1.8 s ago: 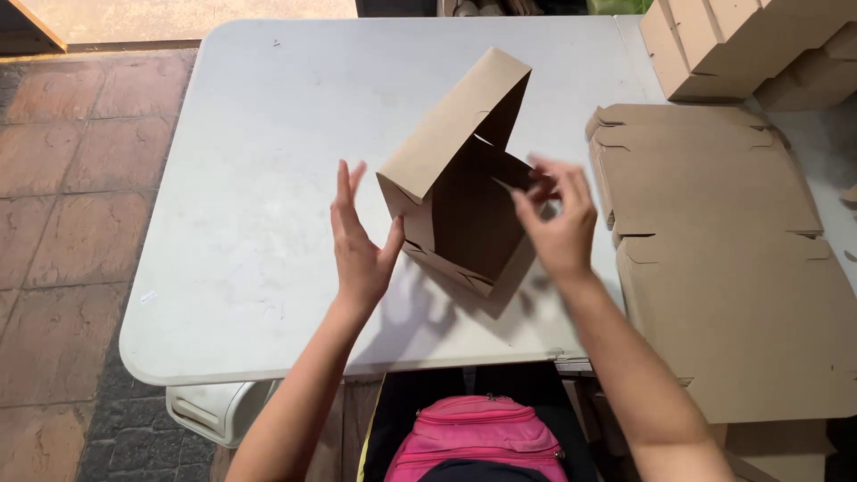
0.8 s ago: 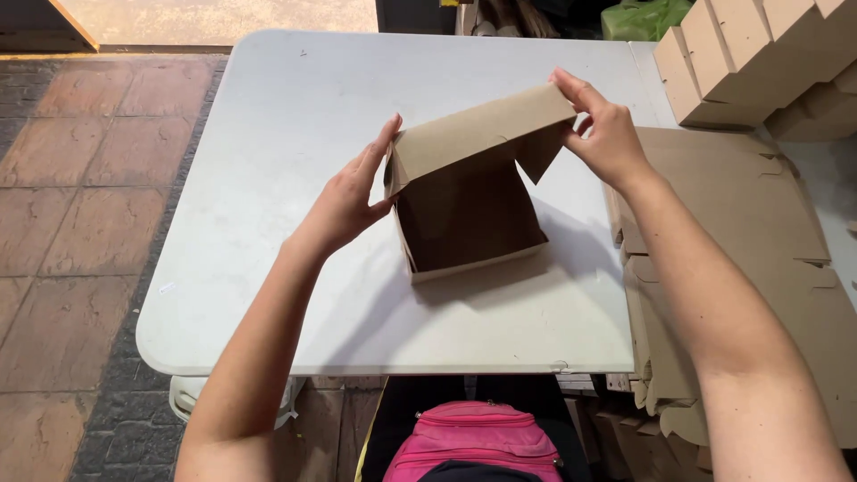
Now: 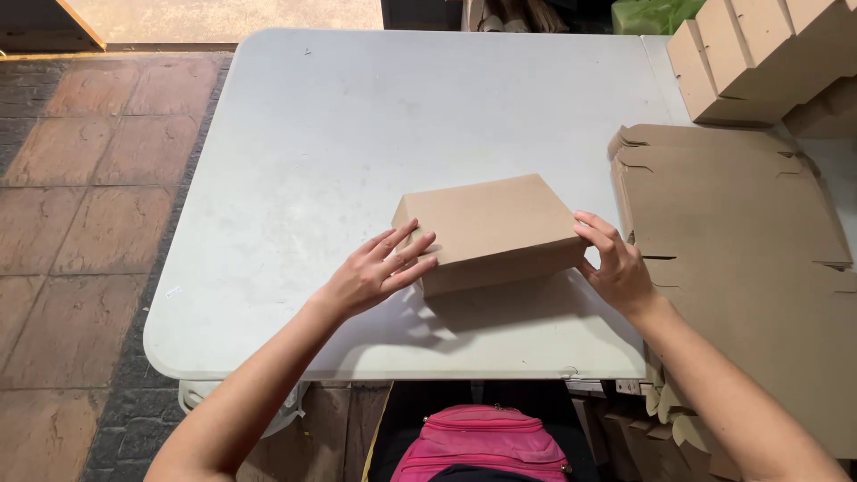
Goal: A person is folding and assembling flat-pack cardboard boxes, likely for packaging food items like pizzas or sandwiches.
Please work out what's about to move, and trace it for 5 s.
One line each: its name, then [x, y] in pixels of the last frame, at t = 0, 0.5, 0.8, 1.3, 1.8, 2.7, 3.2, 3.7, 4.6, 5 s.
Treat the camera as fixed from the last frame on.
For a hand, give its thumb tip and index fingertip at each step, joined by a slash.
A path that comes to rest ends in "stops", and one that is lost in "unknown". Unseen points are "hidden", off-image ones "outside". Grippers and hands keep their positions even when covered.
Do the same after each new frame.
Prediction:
brown cardboard box with hinged lid: [490, 234] [486, 240] [487, 236] [490, 255] [491, 267] [416, 166] [271, 89] [266, 97] [279, 77] [407, 115]
left hand: [406, 261]/[439, 259] [406, 301]/[440, 281] [447, 258]/[428, 236] [447, 251]/[432, 197] [456, 285]/[480, 261] [344, 190]/[325, 157] [223, 107]/[219, 128] [265, 121]/[199, 113] [272, 121]/[210, 91] [393, 158]/[355, 142]
right hand: [568, 250]/[576, 229] [573, 274]/[553, 254] [556, 238]/[555, 216] [547, 259]/[573, 180] [521, 279]/[512, 252] [614, 262]/[646, 211] [640, 310]/[647, 280] [638, 315]/[641, 285] [509, 283]/[503, 262] [464, 177]/[456, 190]

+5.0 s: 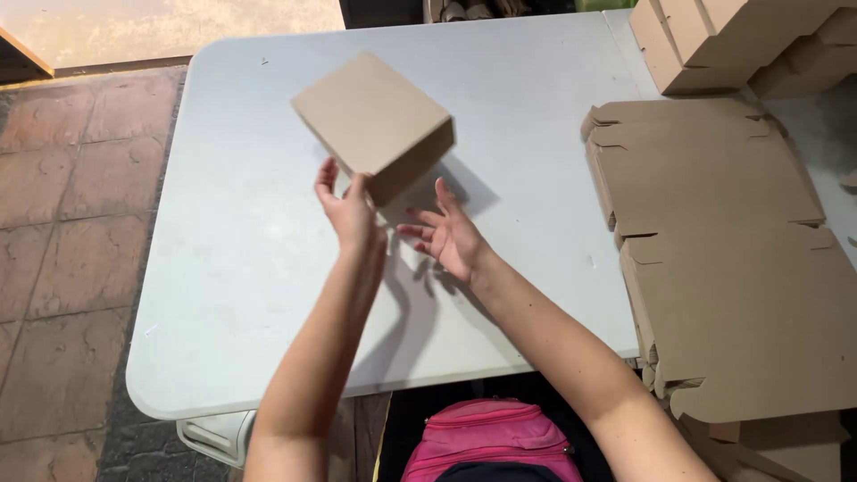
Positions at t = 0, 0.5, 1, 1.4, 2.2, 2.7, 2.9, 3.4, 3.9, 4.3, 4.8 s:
brown cardboard box with hinged lid: [375, 126] [583, 34] [605, 28] [610, 45] stops
die-cut brown cardboard box blank: [726, 244] [726, 244] [726, 244] [726, 244] [722, 258] [832, 287] [563, 235] [475, 273] [450, 247] [459, 257] [463, 230]
left hand: [366, 171]/[325, 159] [449, 278]/[425, 235] [373, 358]/[385, 330] [399, 346]/[418, 329] [479, 387]/[499, 375] [603, 393]/[606, 311] [493, 348]/[524, 286] [377, 316]/[366, 261] [390, 389]/[390, 387] [395, 392]/[386, 412] [409, 347]/[408, 334]
right hand: [440, 186]/[434, 196] [585, 61]/[588, 86] [626, 55]/[623, 76] [727, 194]/[754, 172] outside outside [616, 409]/[595, 377] [547, 479]/[512, 415] [532, 409]/[532, 360] [567, 376]/[581, 368] [540, 349]/[544, 335]

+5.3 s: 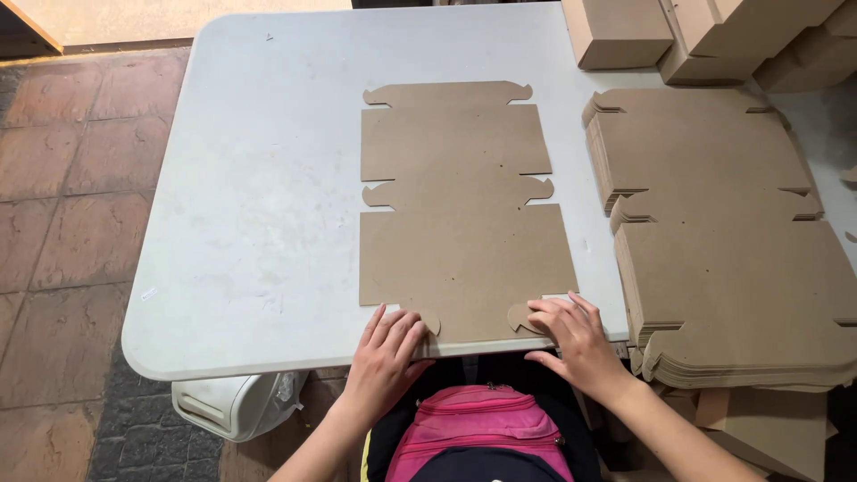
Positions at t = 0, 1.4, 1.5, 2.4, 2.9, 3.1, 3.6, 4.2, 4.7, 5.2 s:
die-cut brown cardboard box blank: [459, 209] [456, 211] [453, 213] [402, 269] [401, 260] [402, 259] stops
left hand: [434, 356]/[423, 323] [498, 363]/[503, 304] [476, 360]/[471, 288] [466, 330]/[471, 322] [469, 296]/[484, 281] [507, 353]/[522, 291] [519, 376]/[514, 301] [516, 374]/[515, 298] [515, 376]/[515, 301] [494, 366]/[509, 304]
right hand: [526, 359]/[531, 319] [512, 297]/[513, 264] [511, 299]/[510, 278] [516, 368]/[513, 313] [516, 295]/[525, 261] [518, 291]/[518, 265] [541, 240]/[533, 205] [463, 187]/[465, 146] [474, 204]/[473, 166] [471, 222]/[468, 214]

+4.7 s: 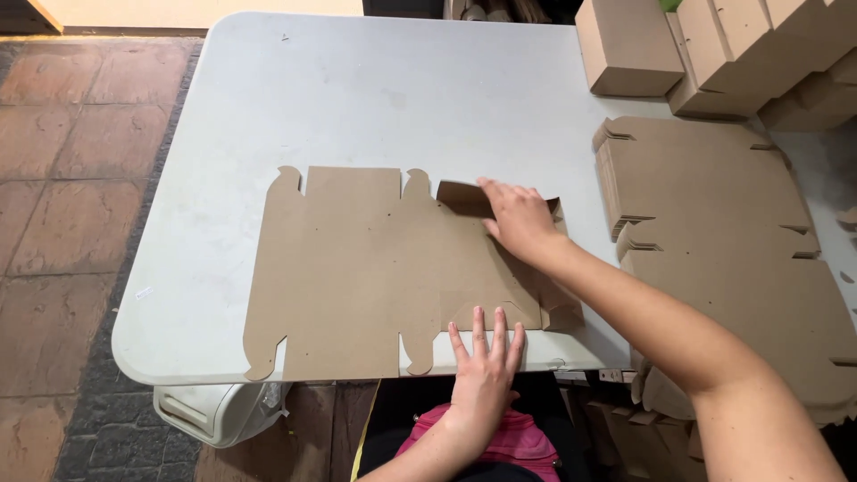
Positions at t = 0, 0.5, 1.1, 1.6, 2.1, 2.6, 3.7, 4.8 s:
die-cut brown cardboard box blank: [408, 268] [411, 268] [409, 266] [410, 265] [404, 265] [398, 263] [399, 264] [488, 232]
left hand: [516, 401]/[522, 326] [497, 390]/[518, 329] [428, 367]/[429, 327] [423, 316]/[418, 298] [438, 346]/[430, 312] [443, 345]/[432, 310] [414, 399]/[415, 319] [410, 316]/[378, 275]
right hand: [485, 224]/[487, 186] [481, 242]/[478, 233] [476, 243]/[481, 235] [479, 251]/[481, 235] [427, 194]/[433, 175] [407, 205]/[411, 173] [415, 271]/[394, 222] [558, 278]/[582, 244]

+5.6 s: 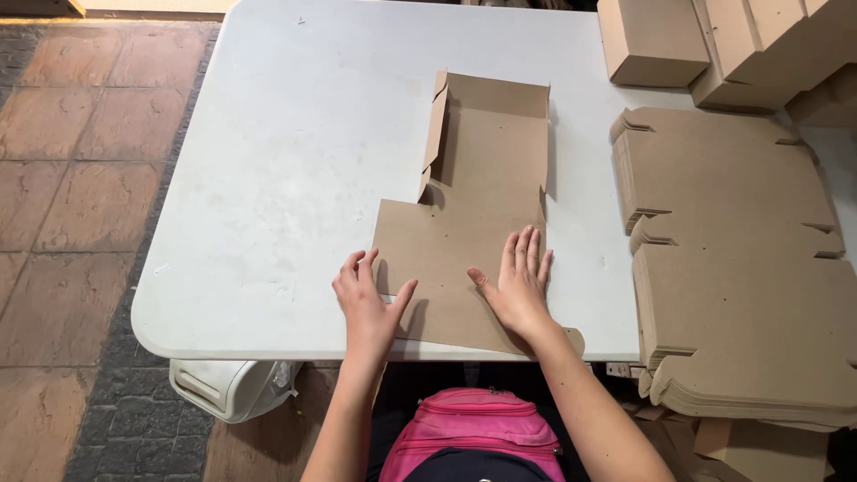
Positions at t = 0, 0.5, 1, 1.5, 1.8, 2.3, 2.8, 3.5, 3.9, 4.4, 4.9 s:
die-cut brown cardboard box blank: [482, 217] [484, 245] [494, 228] [492, 212] [492, 212] [493, 228] [495, 231] [497, 226] [498, 226] [497, 223] [495, 209]
left hand: [414, 288]/[375, 252] [389, 368]/[381, 384] [415, 301]/[401, 262] [493, 301]/[459, 251] [477, 310]/[440, 252] [406, 374]/[384, 353] [416, 366]/[408, 385] [423, 356]/[417, 345] [432, 353]/[452, 336] [441, 342]/[439, 343] [443, 301]/[434, 289]
right hand: [468, 267]/[514, 237] [504, 317]/[529, 252] [484, 321]/[526, 255] [495, 290]/[525, 238] [577, 317]/[602, 277] [589, 376]/[590, 342] [587, 372]/[591, 367] [583, 366]/[596, 354] [563, 374]/[552, 350] [564, 371]/[564, 336] [559, 291]/[570, 308]

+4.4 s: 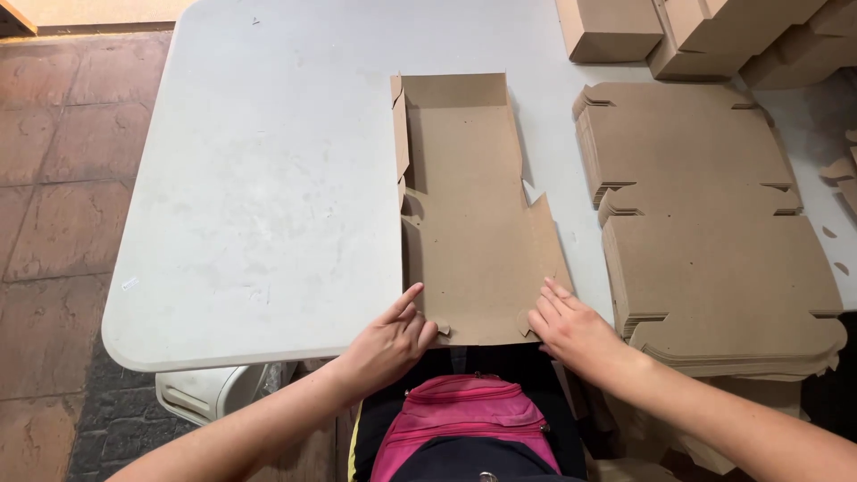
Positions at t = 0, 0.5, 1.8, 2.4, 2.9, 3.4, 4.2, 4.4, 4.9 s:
die-cut brown cardboard box blank: [466, 209] [463, 196] [415, 176] [374, 181] [372, 183] [366, 182] [362, 180] [385, 186] [496, 149]
left hand: [419, 331]/[417, 332] [420, 292]/[410, 280] [432, 267]/[425, 260] [459, 246]/[450, 243] [461, 255]/[449, 257] [461, 247]/[449, 250] [453, 249]/[454, 243] [466, 269]/[461, 273] [379, 236]/[402, 227]
right hand: [546, 348]/[542, 315] [533, 271]/[545, 287] [521, 243]/[518, 232] [512, 253]/[505, 246] [518, 251]/[519, 245] [491, 246]/[489, 245] [517, 223]/[529, 218] [627, 192]/[557, 197] [566, 257]/[574, 243]

